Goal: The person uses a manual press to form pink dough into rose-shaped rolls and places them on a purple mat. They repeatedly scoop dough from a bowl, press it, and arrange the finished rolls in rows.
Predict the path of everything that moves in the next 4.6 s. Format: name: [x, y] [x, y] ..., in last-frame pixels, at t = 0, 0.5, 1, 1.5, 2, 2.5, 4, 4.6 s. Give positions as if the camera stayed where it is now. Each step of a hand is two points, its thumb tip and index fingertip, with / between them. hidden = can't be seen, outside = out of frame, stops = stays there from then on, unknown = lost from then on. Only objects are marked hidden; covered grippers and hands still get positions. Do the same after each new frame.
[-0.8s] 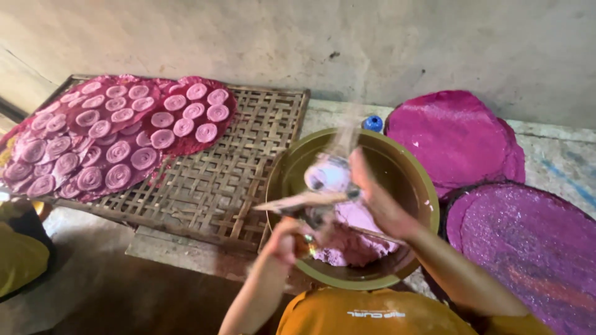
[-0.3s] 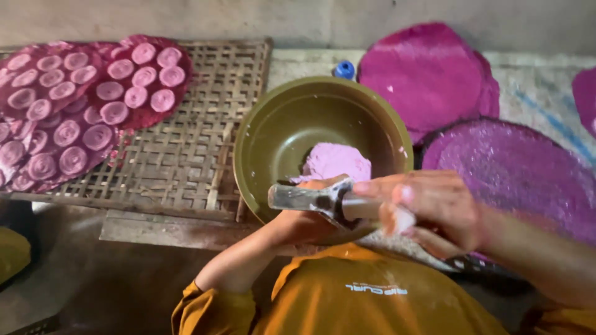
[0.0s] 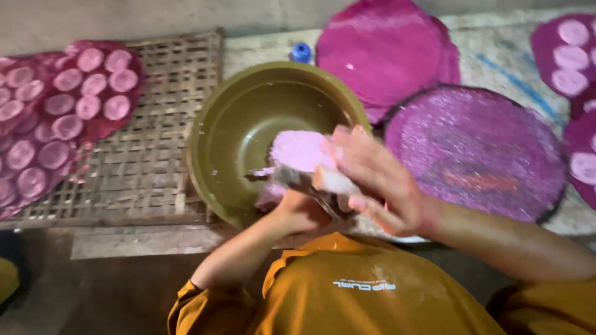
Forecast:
manual dough press with wooden handles: [321, 188] [496, 179] [469, 185] [454, 177] [458, 172] [473, 180] [458, 186] [486, 183]
left hand: [351, 214]/[357, 190] [446, 193]/[474, 122] [404, 158]/[405, 141] [380, 142]/[390, 143] [385, 139]/[396, 138] [397, 143]/[410, 143] [382, 151]/[396, 147] [428, 187]/[431, 173]
right hand: [352, 198]/[336, 150] [551, 193]/[501, 214] [506, 186]/[501, 220] [490, 184]/[481, 207] [497, 176]/[495, 203] [512, 183]/[516, 215] [498, 188]/[503, 223] [546, 189]/[530, 216]

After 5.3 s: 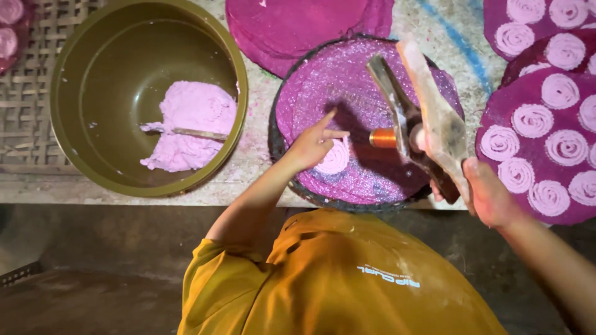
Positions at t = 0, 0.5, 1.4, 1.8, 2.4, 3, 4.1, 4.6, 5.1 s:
manual dough press with wooden handles: [424, 135] [456, 149] [473, 157] [474, 158] [476, 156] [470, 154] [310, 128] [296, 127] [287, 123]
left hand: [329, 144]/[333, 108] [337, 141]/[344, 122] [324, 137]/[333, 133] [323, 143]/[333, 142] [324, 149]/[337, 146] [306, 135]/[319, 119] [218, 85]/[238, 93] [199, 85]/[221, 95] [183, 78]/[207, 89]
right hand: [471, 159]/[433, 166] [510, 183]/[445, 172] [522, 196]/[447, 190] [521, 199]/[450, 190] [525, 198]/[452, 186] [515, 195]/[449, 184] [349, 133]/[356, 155] [331, 132]/[342, 156] [330, 130]/[345, 159]

